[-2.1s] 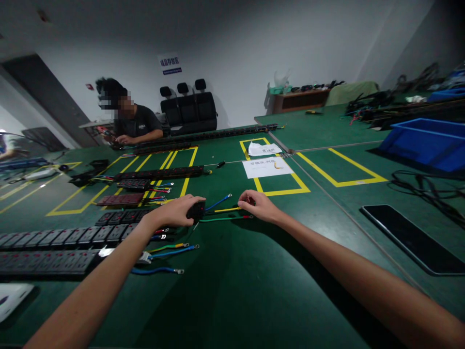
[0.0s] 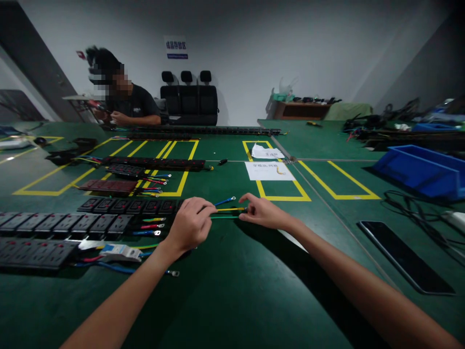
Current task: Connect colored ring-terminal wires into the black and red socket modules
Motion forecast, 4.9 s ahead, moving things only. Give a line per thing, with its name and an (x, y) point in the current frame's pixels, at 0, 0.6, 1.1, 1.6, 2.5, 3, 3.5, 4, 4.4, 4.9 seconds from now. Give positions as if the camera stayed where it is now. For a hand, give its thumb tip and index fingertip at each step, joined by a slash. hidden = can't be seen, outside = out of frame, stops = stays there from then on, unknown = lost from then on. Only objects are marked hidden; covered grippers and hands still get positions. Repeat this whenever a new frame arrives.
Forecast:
left hand: (208, 214)/(217, 212) (217, 223)/(223, 217) (227, 232)/(235, 217) (228, 237)/(230, 209) (229, 242)/(234, 220) (227, 226)/(233, 213) (222, 223)/(232, 211) (226, 224)/(231, 212) (226, 224)/(230, 214) (226, 227)/(232, 223)
right hand: (240, 217)/(240, 206) (242, 223)/(253, 227) (247, 200)/(247, 217) (240, 207)/(241, 211) (235, 237)/(241, 238) (250, 218)/(245, 214) (249, 217)/(241, 210) (250, 224)/(247, 228) (250, 220)/(248, 225) (253, 214)/(254, 216)

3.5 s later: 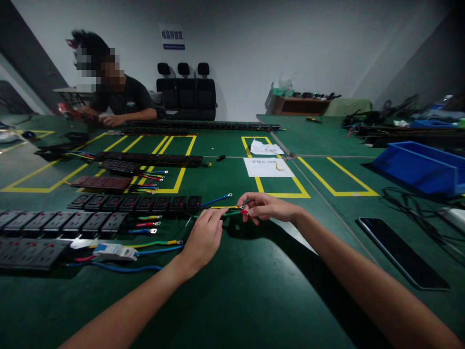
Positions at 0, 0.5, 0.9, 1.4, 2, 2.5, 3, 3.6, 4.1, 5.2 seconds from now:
left hand: (220, 220)/(230, 209) (224, 222)/(229, 210) (224, 222)/(228, 212) (224, 225)/(231, 220) (227, 232)/(234, 224) (225, 228)/(231, 222) (209, 214)/(204, 199) (208, 215)/(207, 200) (208, 214)/(207, 199) (191, 201)/(199, 198)
right hand: (248, 215)/(239, 208) (249, 222)/(246, 226) (249, 218)/(246, 223) (251, 212)/(252, 213) (240, 218)/(245, 218) (241, 209)/(241, 208) (235, 198)/(239, 202) (233, 204)/(234, 204) (239, 195)/(243, 206) (227, 197)/(231, 198)

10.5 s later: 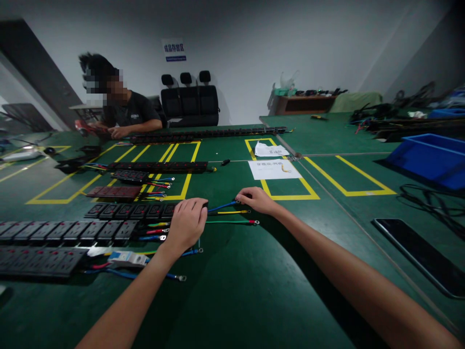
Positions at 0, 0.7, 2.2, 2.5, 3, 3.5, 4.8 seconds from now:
right hand: (237, 197)/(236, 201) (237, 196)/(236, 201) (229, 209)/(229, 211) (229, 210)/(223, 211) (229, 213)/(224, 215) (233, 209)/(229, 210) (236, 201)/(240, 206)

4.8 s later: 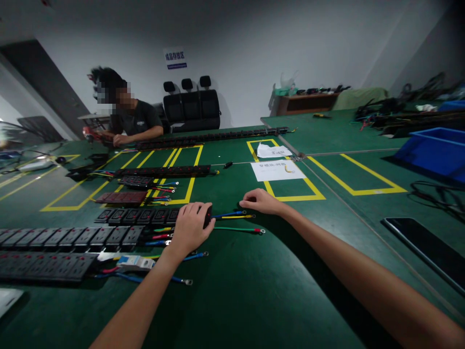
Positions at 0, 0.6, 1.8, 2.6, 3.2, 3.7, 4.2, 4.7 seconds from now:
right hand: (240, 204)/(244, 208) (250, 217)/(254, 216) (232, 203)/(226, 205) (240, 216)/(238, 217) (245, 212)/(238, 208) (255, 218)/(253, 219) (248, 197)/(254, 202) (248, 194)/(254, 200)

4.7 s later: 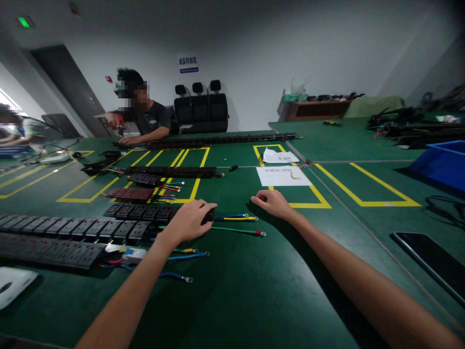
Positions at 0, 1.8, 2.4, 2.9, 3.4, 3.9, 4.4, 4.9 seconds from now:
black socket module with blue, yellow and green wires: (158, 214) (128, 208) stops
red socket module with colored wires: (132, 194) hidden hidden (109, 176) (147, 176) (222, 204) stops
right hand: (252, 198)/(258, 204) (251, 197)/(258, 204) (251, 197)/(259, 204) (251, 197)/(258, 205) (253, 192)/(259, 203) (275, 175)/(274, 186) stops

